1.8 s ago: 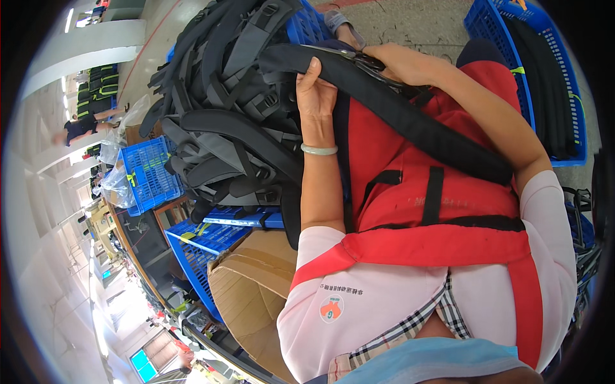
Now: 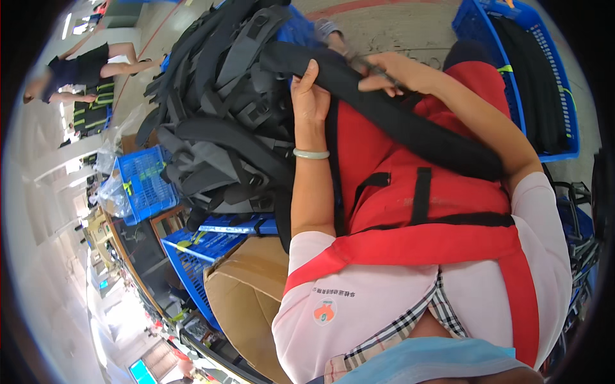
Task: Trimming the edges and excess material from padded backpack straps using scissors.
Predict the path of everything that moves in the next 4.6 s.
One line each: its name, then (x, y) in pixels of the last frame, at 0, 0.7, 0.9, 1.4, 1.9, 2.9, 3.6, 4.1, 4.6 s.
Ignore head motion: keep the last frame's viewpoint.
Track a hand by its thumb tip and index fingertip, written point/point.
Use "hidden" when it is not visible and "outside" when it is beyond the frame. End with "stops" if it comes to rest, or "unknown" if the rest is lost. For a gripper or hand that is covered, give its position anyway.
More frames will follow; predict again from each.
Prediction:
black-handled metal scissors: (373, 70) (526, 104) (532, 93) (472, 58) (459, 48) (461, 48) (463, 46) (469, 52) (368, 71)
black padded backpack strap: (384, 110) (541, 70) (541, 70) hidden hidden hidden hidden hidden hidden
left hand: (310, 62)/(315, 54) (385, 88)/(389, 81) (473, 205)/(485, 201) (464, 300)/(462, 295) unknown
right hand: (363, 85)/(370, 81) (520, 90)/(517, 89) (517, 85)/(515, 86) (470, 63)/(473, 59) (465, 66)/(468, 58) (466, 63)/(468, 54) (469, 64)/(472, 52) (476, 73)/(478, 59) (385, 103)/(385, 77)

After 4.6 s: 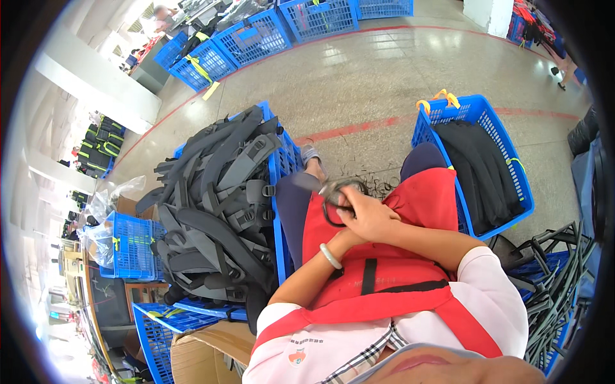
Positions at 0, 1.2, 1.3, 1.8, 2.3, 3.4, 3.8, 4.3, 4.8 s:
black-handled metal scissors: (332, 191) (360, 189) (357, 192) (360, 194) (361, 184) (352, 175) (349, 186) (344, 190) (337, 183)
black padded backpack strap: (225, 237) (225, 237) (225, 237) (225, 237) (225, 237) (280, 188) (301, 184) (295, 182) (299, 177)
left hand: (380, 225)/(385, 210) (237, 244)/(416, 160) (225, 286)/(412, 207) (359, 293)/(369, 273) (248, 228)/(235, 223) (265, 179)/(269, 173) (299, 182)/(300, 178) (288, 174)/(286, 167) (302, 176)/(300, 167)
right hand: (342, 214)/(343, 195) (365, 201)/(367, 192) (361, 205)/(362, 193) (361, 206)/(362, 195) (369, 196)/(364, 189) (347, 196)/(351, 192) (347, 210)/(351, 200) (350, 215)/(357, 202) (346, 214)/(346, 184)

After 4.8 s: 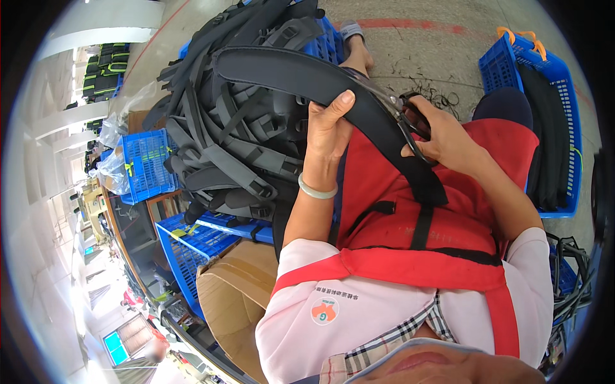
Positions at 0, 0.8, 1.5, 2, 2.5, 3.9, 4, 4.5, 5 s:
black-handled metal scissors: (398, 106) (415, 87) (435, 83) (433, 123) (427, 123) (490, 147) (492, 147) (508, 149) (511, 144)
black padded backpack strap: (341, 91) (311, 73) (387, 179) (389, 171) (395, 180) (408, 195) (410, 196) (417, 199) (418, 200)
left hand: (349, 94)/(344, 78) (361, 66)/(352, 49) (402, 116)/(400, 104) (385, 96)/(387, 89) (392, 98)/(393, 91) (454, 149)/(453, 144) (457, 152)/(457, 145) (470, 169)/(474, 160) (475, 176)/(482, 165)
right hand: (405, 153)/(409, 108) (403, 117)/(413, 99) (412, 105)/(419, 102) (427, 168)/(443, 134) (419, 165)/(437, 134) (492, 189)/(499, 157) (496, 191)/(503, 158) (517, 183)/(522, 155) (525, 167)/(528, 144)

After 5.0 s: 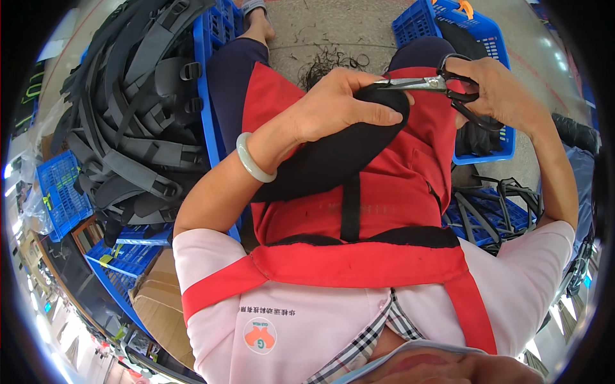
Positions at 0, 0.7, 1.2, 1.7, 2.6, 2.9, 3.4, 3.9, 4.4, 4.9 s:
black-handled metal scissors: (437, 84) (439, 84) (433, 25) (339, 73) (318, 111) (320, 115) (319, 112) (314, 112) (305, 113) (302, 111)
black padded backpack strap: (332, 160) (332, 162) (301, 129) (204, 134) (184, 94) (185, 97) (188, 98) stops
left hand: (397, 120)/(404, 108) (398, 125)/(403, 113) (365, 209)/(385, 195) (300, 114)/(289, 88) (261, 110)/(253, 89) (262, 112)/(254, 95) (260, 111)/(252, 98) (267, 117)/(257, 102) (258, 121)/(248, 104) (257, 118)/(249, 103)
right hand: (457, 107)/(458, 83) (465, 103)/(466, 84) (384, 63)/(391, 58) (316, 108)/(329, 96) (328, 160)/(329, 121) (331, 156)/(339, 134) (330, 151)/(339, 120) (329, 152)/(336, 122) (320, 150)/(323, 115) (317, 151)/(324, 122)

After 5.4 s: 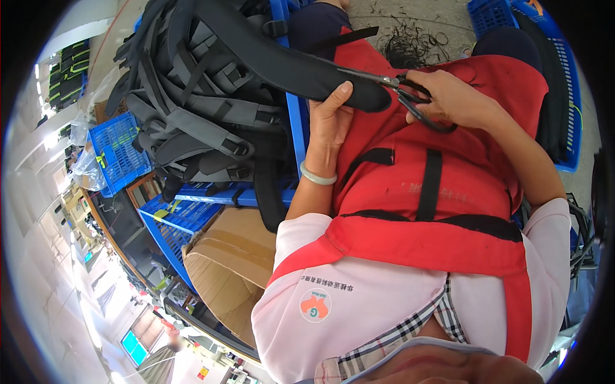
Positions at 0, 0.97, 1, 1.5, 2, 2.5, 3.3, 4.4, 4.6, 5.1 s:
black-handled metal scissors: (394, 84) (390, 83) (389, 83) (393, 83) (379, 75) (368, 74) (370, 77) (387, 78) stops
black padded backpack strap: (271, 60) (264, 58) (264, 58) (268, 61) (268, 59) (267, 62) (230, 60) (259, 45) (263, 47) (266, 42)
left hand: (346, 85)/(337, 70) (331, 80)/(324, 67) (325, 78)/(319, 66) (327, 79)/(321, 67) (322, 78)/(317, 65) (321, 78)/(313, 65) (315, 87)/(301, 67) (341, 82)/(328, 64) (339, 85)/(328, 67) (347, 85)/(336, 68)
right hand: (407, 123)/(417, 96) (401, 116)/(411, 97) (402, 116)/(410, 97) (410, 125)/(404, 89) (394, 113)/(397, 86) (387, 113)/(385, 83) (395, 114)/(385, 73) (409, 108)/(404, 73) (413, 110)/(400, 74) (412, 117)/(401, 71)

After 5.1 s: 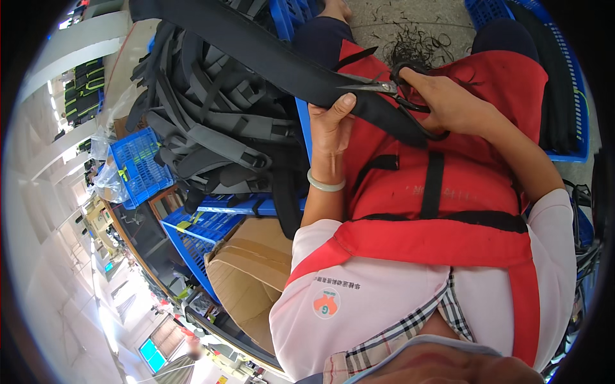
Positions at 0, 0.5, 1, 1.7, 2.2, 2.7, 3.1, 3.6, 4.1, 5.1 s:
black padded backpack strap: (274, 61) (280, 64) (282, 60) (284, 59) (297, 58) (301, 63) (305, 72) (310, 76) (320, 77) (325, 73)
left hand: (351, 96)/(340, 81) (344, 96)/(334, 78) (355, 97)/(345, 83) (345, 87)/(335, 71) (352, 87)/(342, 75) (358, 89)/(349, 75) (317, 80)/(318, 65) (351, 87)/(338, 70) (352, 88)/(340, 73) (343, 79)/(338, 66)
right hand: (417, 122)/(402, 78) (428, 123)/(412, 80) (409, 109)/(408, 86) (408, 114)/(405, 85) (413, 116)/(406, 81) (407, 105)/(406, 84) (410, 101)/(412, 80) (411, 100)/(409, 73) (418, 111)/(413, 80) (409, 109)/(409, 82)

